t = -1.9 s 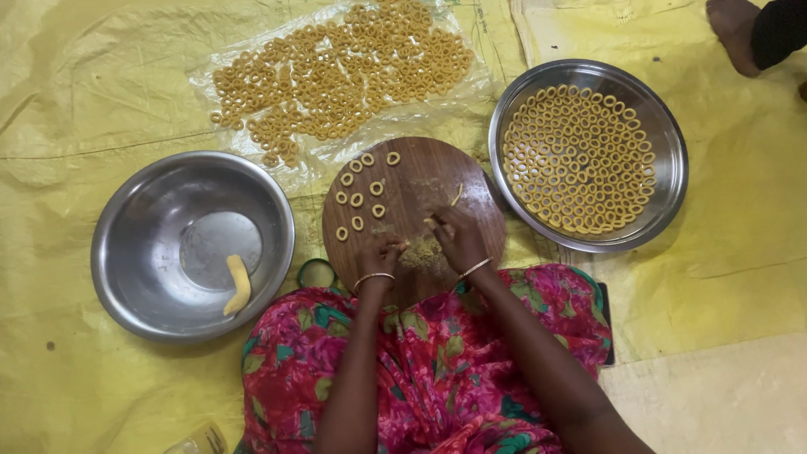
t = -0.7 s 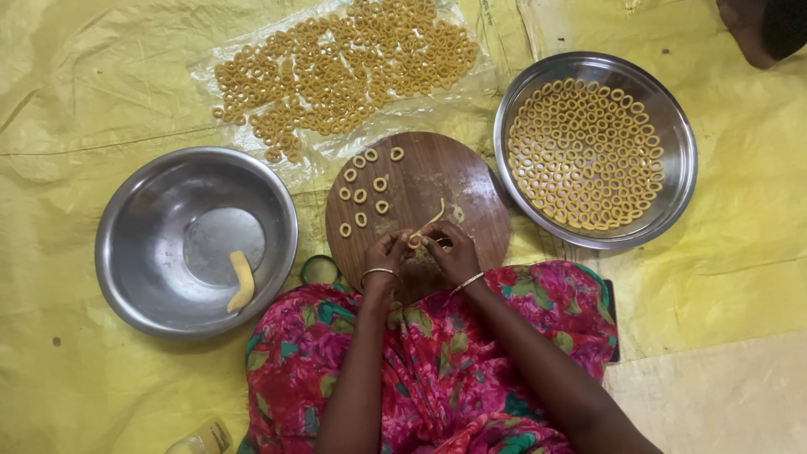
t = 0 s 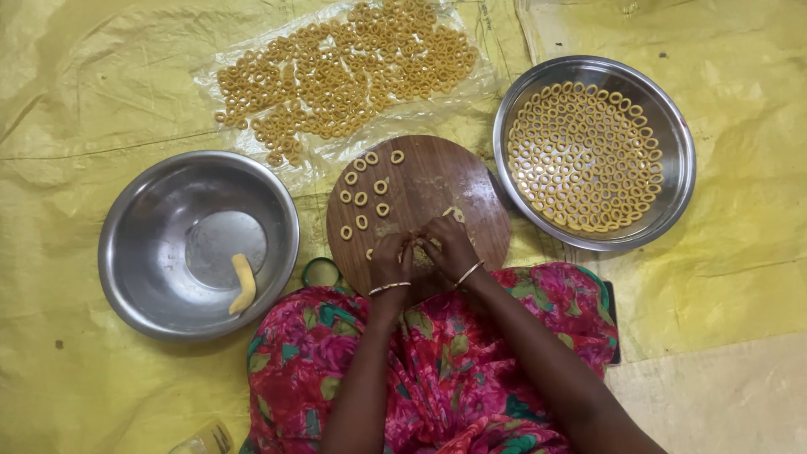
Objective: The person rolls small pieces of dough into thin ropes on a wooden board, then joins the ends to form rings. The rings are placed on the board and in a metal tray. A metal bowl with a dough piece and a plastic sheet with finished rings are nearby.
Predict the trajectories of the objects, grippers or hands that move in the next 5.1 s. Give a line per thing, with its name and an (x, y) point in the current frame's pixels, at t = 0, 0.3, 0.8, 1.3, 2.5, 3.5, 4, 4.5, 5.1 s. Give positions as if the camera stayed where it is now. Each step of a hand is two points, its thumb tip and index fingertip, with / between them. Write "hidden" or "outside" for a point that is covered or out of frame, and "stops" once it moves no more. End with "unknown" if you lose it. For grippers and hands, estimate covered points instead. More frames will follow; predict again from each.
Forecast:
thin dough rope: (446, 212) (446, 215) (414, 239) (443, 221) (426, 242) (431, 236) (416, 240) (443, 220) (420, 237)
left hand: (411, 244)/(408, 237) (394, 236)/(390, 231) (407, 240)/(407, 237) (406, 240)/(403, 235) (410, 238)/(411, 234) (395, 232)/(393, 227) (405, 239)/(407, 239) (411, 239)/(405, 227) (407, 235)/(408, 231)
right hand: (420, 242)/(420, 234) (426, 238)/(426, 229) (417, 241)/(419, 234) (444, 213)/(444, 208) (422, 243)/(424, 234) (428, 238)/(425, 228) (420, 238)/(425, 233) (445, 216)/(440, 212) (434, 235)/(433, 228)

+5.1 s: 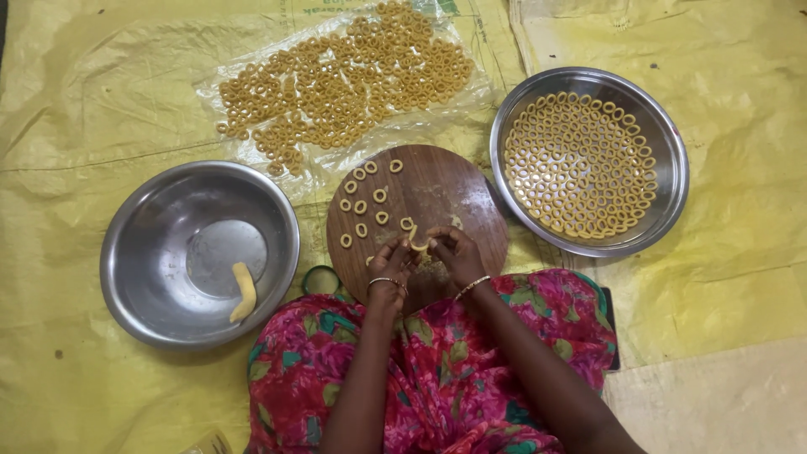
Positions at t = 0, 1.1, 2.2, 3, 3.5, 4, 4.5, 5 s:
dough ring: (362, 230) (362, 230) (362, 230) (362, 230) (362, 230) (404, 183) (393, 162) (388, 158)
dough ring: (345, 240) (345, 240) (345, 240) (345, 240) (345, 240) (362, 233) hidden hidden
dough ring: (396, 165) (396, 165) (396, 165) (396, 165) (396, 165) (396, 165) (400, 154) (404, 151)
left hand: (405, 242)/(406, 239) (411, 244)/(409, 243) (401, 242)/(401, 238) (370, 242)/(363, 235) (385, 237)/(380, 230) (375, 229)/(372, 222) stops
right hand: (431, 242)/(430, 235) (426, 243)/(424, 236) (417, 246)/(418, 240) (449, 232)/(447, 223) (404, 235)/(399, 227) (414, 188)/(417, 184) (407, 158)/(410, 157) (411, 154)/(418, 150)

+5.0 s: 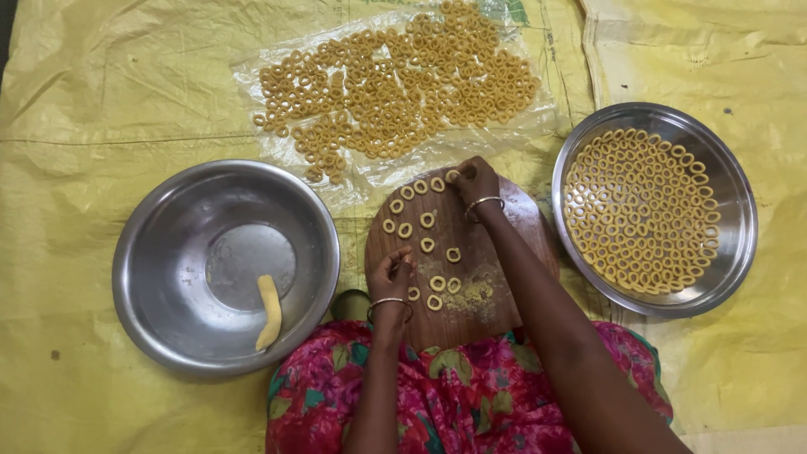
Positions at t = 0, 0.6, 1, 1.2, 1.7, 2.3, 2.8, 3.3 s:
dough ring: hidden hidden hidden hidden (404, 256) (388, 266) stops
dough ring: (427, 219) (427, 219) (452, 190) (464, 174) stops
dough ring: (405, 230) (405, 230) (405, 230) (405, 230) (405, 230) (404, 230) (384, 245) (387, 240)
left hand: (408, 257)/(409, 250) (407, 254)/(409, 248) (404, 254)/(406, 248) (405, 254)/(407, 248) (397, 251)/(399, 245) (366, 254)/(364, 247) stops
right hand: (452, 175)/(460, 171) (448, 192)/(449, 187) (460, 185)/(462, 186) (472, 171)/(479, 169) (438, 207)/(440, 201) (408, 224)/(413, 217) (389, 241)/(394, 232) (398, 262)/(399, 254)

